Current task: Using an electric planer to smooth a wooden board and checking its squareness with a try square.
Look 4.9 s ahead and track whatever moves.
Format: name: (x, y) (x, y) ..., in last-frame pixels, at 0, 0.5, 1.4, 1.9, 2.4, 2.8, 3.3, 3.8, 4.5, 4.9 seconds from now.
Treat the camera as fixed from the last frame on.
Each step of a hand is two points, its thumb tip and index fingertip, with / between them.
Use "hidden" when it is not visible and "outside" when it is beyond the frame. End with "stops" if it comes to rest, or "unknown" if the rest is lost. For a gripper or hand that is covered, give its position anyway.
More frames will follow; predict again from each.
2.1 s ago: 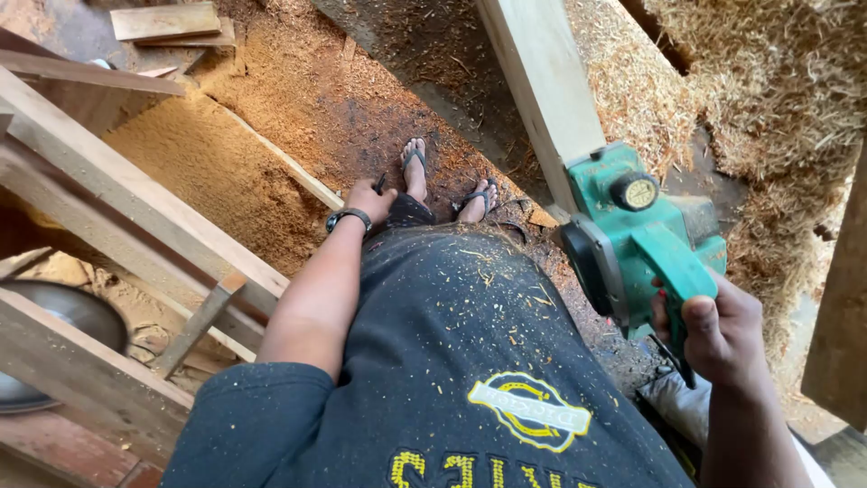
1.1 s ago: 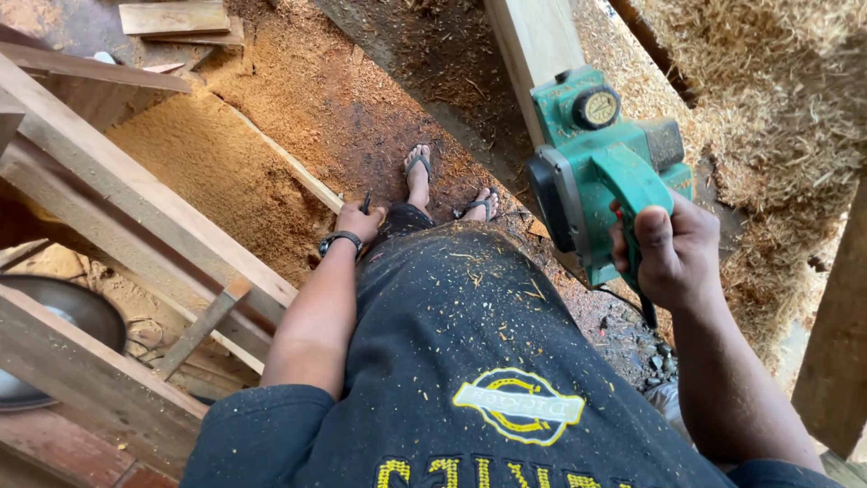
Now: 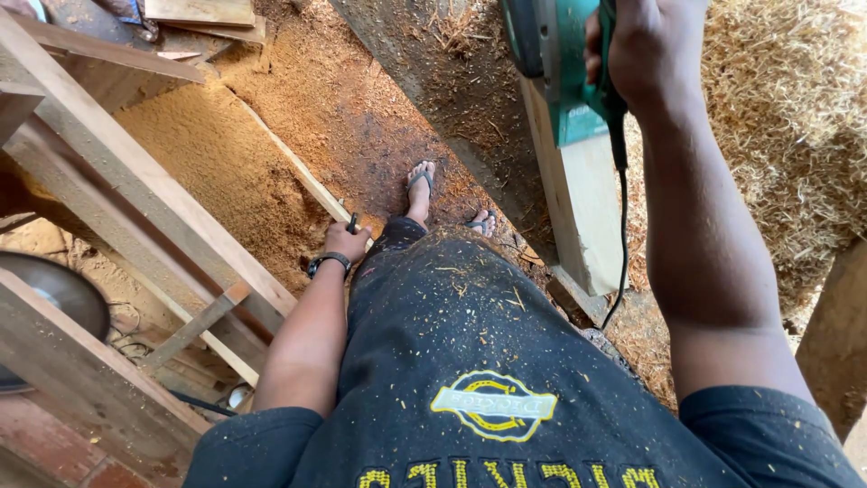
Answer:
green electric planer: (569, 41) (578, 42) (702, 302) stops
pale wooden board: (572, 169) (572, 169) (572, 169) (574, 169) (592, 157) (595, 148) (589, 123) (582, 111) (592, 106) (594, 108)
try square with black handle: (352, 222) (310, 178) (472, 141) (504, 166) (541, 105) (535, 93) outside (536, 39) (611, 159) (612, 178)
left hand: (371, 226)/(363, 238) (334, 193)/(327, 183) (475, 165)/(464, 157) (501, 183)/(498, 176) (547, 119)/(547, 112) (544, 105)/(553, 93) outside outside (586, 216)/(587, 188) (592, 230)/(596, 210)
right hand: outside/(604, 31) outside/(662, 42) (722, 318)/(708, 310) (569, 281)/(620, 252) (564, 275)/(643, 241) (566, 271)/(637, 238) (569, 268)/(656, 218) (568, 268)/(670, 202) (588, 262)/(676, 204) (592, 261)/(673, 227)

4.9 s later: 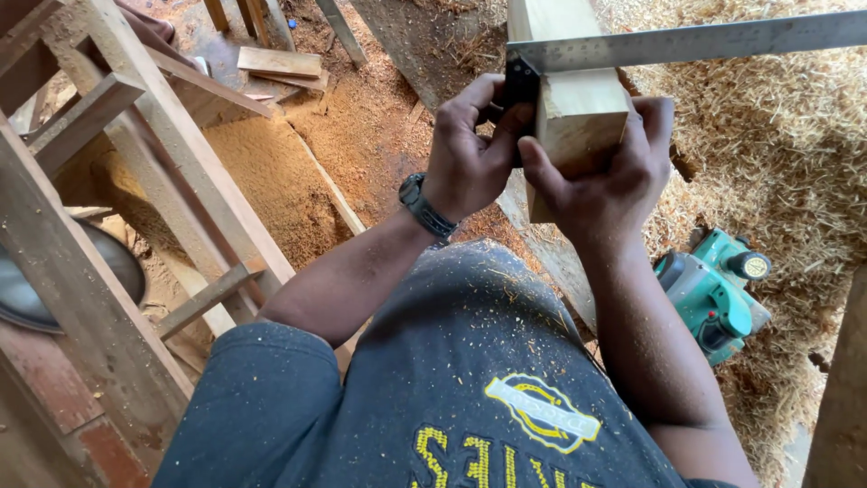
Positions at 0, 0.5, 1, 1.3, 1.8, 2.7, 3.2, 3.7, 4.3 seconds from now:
green electric planer: (711, 296) (711, 296) (711, 296) (711, 296) (702, 295) (599, 284) (584, 223) (564, 108) (594, 222)
pale wooden board: (566, 79) (563, 62) (564, 122) (565, 149) (561, 127) stops
try square with black handle: (538, 60) (456, 68) (343, 69) (326, 114) (390, 212) (384, 207) (372, 206) (366, 203) (382, 197)
left hand: (525, 113)/(530, 99) (462, 59)/(460, 64) (362, 79)/(360, 67) (342, 130)/(338, 135) (396, 219)/(392, 223) (392, 217)/(379, 222) (381, 215)/(369, 221) (376, 212)/(365, 219) (389, 209)/(375, 214)
right hand: (523, 138)/(600, 114) (535, 113)/(603, 109) (561, 229)/(621, 189) (563, 265)/(609, 240) (749, 314)/(705, 303) (614, 333)/(591, 339) (597, 264)/(578, 274) (571, 91)/(558, 135) (597, 250)/(591, 282)

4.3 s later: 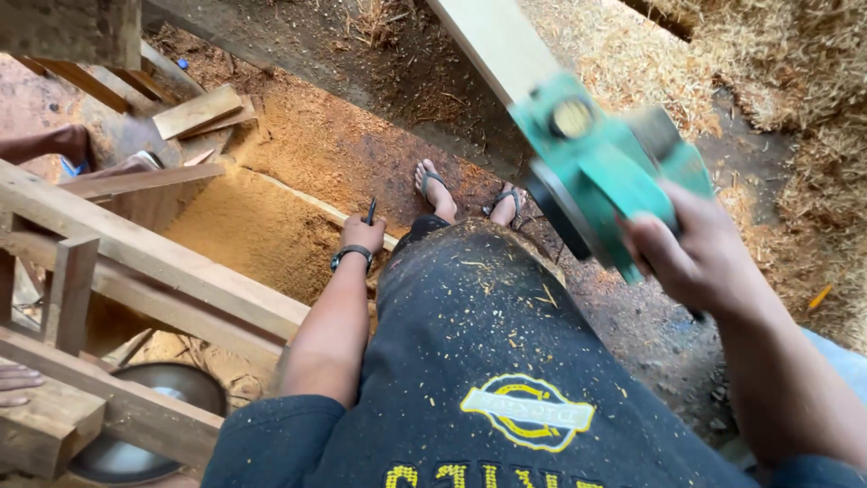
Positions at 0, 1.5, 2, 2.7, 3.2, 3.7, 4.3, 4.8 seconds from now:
green electric planer: (610, 176) (540, 90) outside outside (782, 179) (773, 174) stops
pale wooden board: (494, 47) (494, 47) (494, 47) (494, 47) (494, 47) (494, 47) (507, 49) (484, 26)
try square with black handle: (371, 211) (352, 199) (343, 208) (345, 227) (288, 233) (157, 122) outside outside
left hand: (385, 219)/(374, 230) (367, 203)/(359, 213) (358, 213)/(352, 224) (359, 230)/(358, 241) (304, 240)/(302, 245) (199, 117)/(199, 128) outside outside
right hand: (629, 216)/(636, 246) (588, 116)/(574, 137) outside outside (791, 186)/(798, 202) (781, 209)/outside (550, 230)/(614, 185) (514, 216)/(591, 137)

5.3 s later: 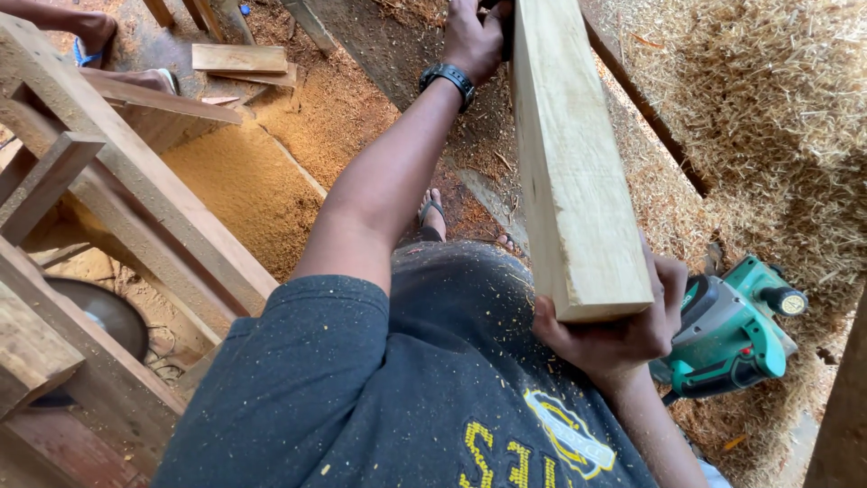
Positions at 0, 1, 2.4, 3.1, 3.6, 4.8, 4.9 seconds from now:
green electric planer: (725, 329) (725, 329) (725, 329) (716, 383) (634, 357) (593, 200) (591, 178)
pale wooden board: (569, 142) (589, 185) (583, 234) stops
try square with black handle: (507, 24) (558, 184) (355, 182) (391, 265) (398, 247) (369, 245) (367, 245)
left hand: outside (544, 227)/(554, 213) (374, 176)/(372, 184) (404, 276)/(391, 274) (411, 259)/(397, 258) (385, 258)/(378, 264) (383, 259)/(376, 266)
right hand: (540, 297)/(624, 259) (558, 300)/(636, 277) (605, 350)/(655, 325) (775, 472)/(723, 430) (663, 433)/(639, 421) (615, 218)/(589, 232) (612, 192)/(586, 211)

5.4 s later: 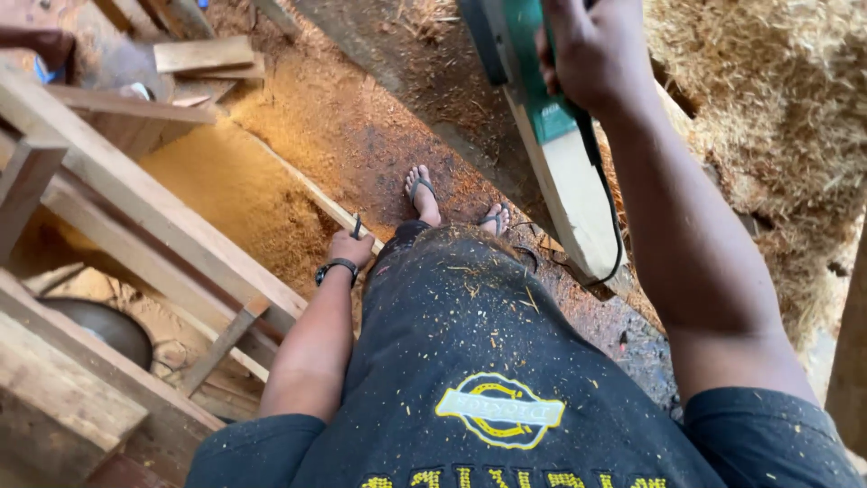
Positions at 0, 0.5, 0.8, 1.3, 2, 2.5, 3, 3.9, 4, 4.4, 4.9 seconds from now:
green electric planer: (526, 34) (651, 298) (639, 294) (621, 250) (577, 138) (541, 50) (505, 5) (724, 253) (728, 252) (737, 258) (737, 258)
pale wooden board: (569, 183) (569, 183) (569, 183) (569, 183) (569, 183) (569, 183) (569, 183) (569, 183) (569, 183) (585, 163) (598, 192)
try square with black handle: (358, 226) (380, 205) (388, 192) (367, 209) (358, 210) (358, 211) (356, 214) (292, 177) (268, 169) (296, 123) (496, 12)
left hand: (372, 235)/(365, 244) (394, 215)/(381, 220) (402, 205)/(391, 211) (381, 221)/(370, 228) (373, 217)/(366, 226) (372, 218)/(367, 227) (371, 222)/(366, 232) (311, 194)/(315, 192) (294, 185)/(299, 186) (322, 137)/(314, 137) (493, 36)/(497, 35)
right hand: outside/(546, 59) (689, 368)/(662, 367) (671, 370)/(649, 368) (652, 315)/(633, 319) (607, 169)/(590, 186) (569, 50)/(555, 87) outside (729, 274)/(729, 284) (742, 267)/(738, 276) (576, 256)/(613, 226) (564, 247)/(634, 228)

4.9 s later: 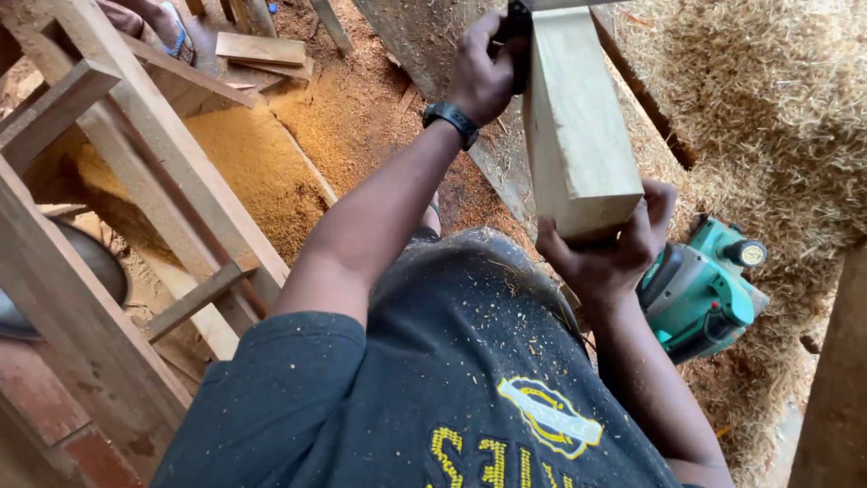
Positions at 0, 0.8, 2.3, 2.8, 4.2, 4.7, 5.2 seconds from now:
pale wooden board: (576, 102) (594, 60) (592, 67) (586, 69) (587, 16) (575, 7) (578, 54)
try square with black handle: (523, 16) outside (529, 49) (561, 93) outside outside (447, 50)
left hand: (517, 36)/(521, 38) (517, 19)/(524, 14) (519, 95)/(519, 89) (549, 136)/(552, 120) outside outside (498, 49)/(474, 98)
right hand: (546, 218)/(610, 207) (543, 211)/(612, 187) (547, 188)/(622, 161) (546, 191)/(619, 166) (538, 219)/(609, 185) (560, 186)/(634, 151) (572, 168)/(648, 113)

